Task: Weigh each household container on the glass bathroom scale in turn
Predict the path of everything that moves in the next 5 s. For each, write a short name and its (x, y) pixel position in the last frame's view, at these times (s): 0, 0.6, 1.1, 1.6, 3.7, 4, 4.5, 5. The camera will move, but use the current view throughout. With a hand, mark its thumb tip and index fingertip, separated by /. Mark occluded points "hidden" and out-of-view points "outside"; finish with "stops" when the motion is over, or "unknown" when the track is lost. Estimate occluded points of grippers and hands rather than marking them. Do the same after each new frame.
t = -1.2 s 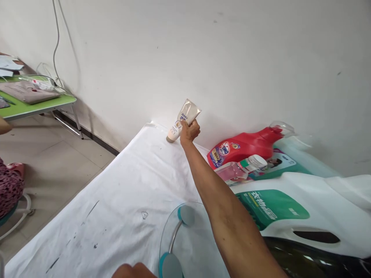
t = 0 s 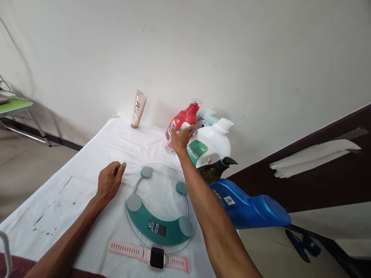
small clear bottle with white cap: (177, 137) (182, 142) (179, 185) (182, 181) (127, 109) (129, 107) (133, 109) (133, 109)
left hand: (124, 164)/(117, 175) (130, 167)/(124, 175) (131, 168)/(125, 176) (130, 168)/(126, 176) (132, 117)/(126, 112) (134, 115)/(128, 109) (172, 131)/(168, 118) (231, 139)/(219, 134)
right hand: (175, 125)/(187, 122) (182, 134)/(192, 130) (182, 180)/(192, 169) (200, 211)/(205, 195) unknown

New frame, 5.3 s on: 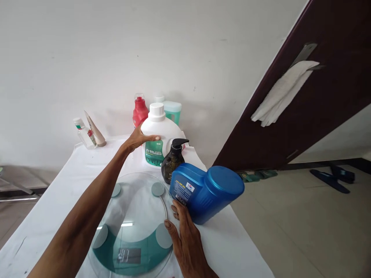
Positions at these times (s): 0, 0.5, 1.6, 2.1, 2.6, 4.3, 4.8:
white detergent jug with green label: (159, 137) (151, 139) (126, 172) (128, 174) (128, 174) (95, 140) (94, 139)
left hand: (161, 139)/(158, 125) (153, 136)/(144, 128) (124, 194)/(115, 166) unknown
right hand: (169, 219)/(172, 201) (171, 218)/(172, 201) (165, 221)/(169, 203) (162, 220)/(165, 195) (159, 205)/(154, 187) (98, 125)/(120, 136) (100, 119)/(101, 129)

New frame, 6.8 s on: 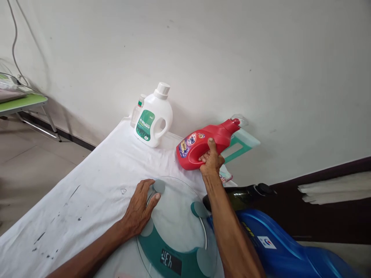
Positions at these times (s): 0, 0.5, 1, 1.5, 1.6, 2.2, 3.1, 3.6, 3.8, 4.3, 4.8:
red OMO detergent jug: (206, 144) (235, 190) (230, 213) (233, 200) (233, 200) (233, 200) (226, 213) (227, 180) (163, 139) (136, 124) (139, 122)
left hand: (157, 193)/(157, 183) (154, 191)/(156, 185) (156, 193)/(157, 186) (160, 194)/(157, 185) (160, 194)/(157, 185) (161, 196)/(158, 186) (157, 194)/(158, 185) (152, 194)/(155, 185) (152, 196)/(155, 185) (152, 198)/(155, 181) (154, 193)/(154, 182)
right hand: (211, 138)/(213, 154) (252, 208)/(253, 234) (242, 242)/(245, 267) (287, 268)/(243, 266) (284, 268)/(241, 266) (274, 261)/(237, 263) (241, 239)/(239, 252) (240, 192)/(242, 214) (172, 136)/(177, 154) (141, 116)/(142, 129) (157, 152)/(171, 144)

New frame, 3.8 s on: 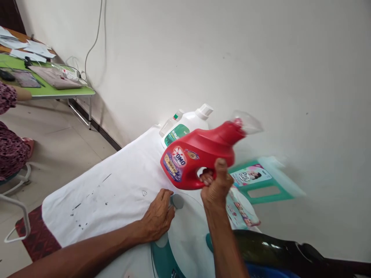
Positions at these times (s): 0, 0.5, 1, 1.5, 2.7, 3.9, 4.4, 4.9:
red OMO detergent jug: (200, 154) (171, 133) (175, 130) stops
blue motor oil bottle: (264, 271) (264, 271) (264, 271) outside hidden (252, 245) (248, 247) (245, 186)
left hand: (172, 206)/(177, 197) (170, 208)/(177, 193) (175, 204)/(175, 193) (179, 207)/(175, 194) (178, 204)/(175, 195) (180, 206)/(175, 196) (178, 206)/(176, 195) (175, 207)/(176, 199)
right hand: (219, 156)/(213, 174) (181, 127)/(176, 138) (193, 166)/(206, 162) outside unknown

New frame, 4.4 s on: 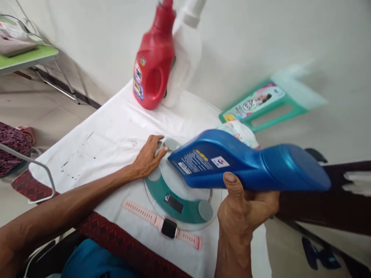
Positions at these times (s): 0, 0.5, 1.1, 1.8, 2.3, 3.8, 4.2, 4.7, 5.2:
blue motor oil bottle: (238, 162) (235, 92) (134, 85) (139, 79) stops
dark green pump bottle: (316, 156) (316, 156) (316, 156) (316, 156) (277, 164) (216, 147) stops
right hand: (223, 169)/(254, 159) (205, 86)/(237, 72) (124, 68)/(149, 66) (272, 157)/(319, 169) (292, 146)/(288, 147) (261, 203)/(230, 183) (254, 184)/(229, 173) (251, 184)/(227, 173) (250, 172)/(259, 156)

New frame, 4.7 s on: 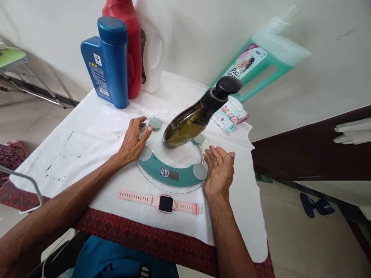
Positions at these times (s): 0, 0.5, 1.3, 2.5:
dark green pump bottle: (194, 118) (194, 118) (186, 59) (170, 33)
right hand: (237, 152)/(217, 148) (228, 138)/(238, 121) (187, 35)/(200, 38) (219, 99)/(239, 92)

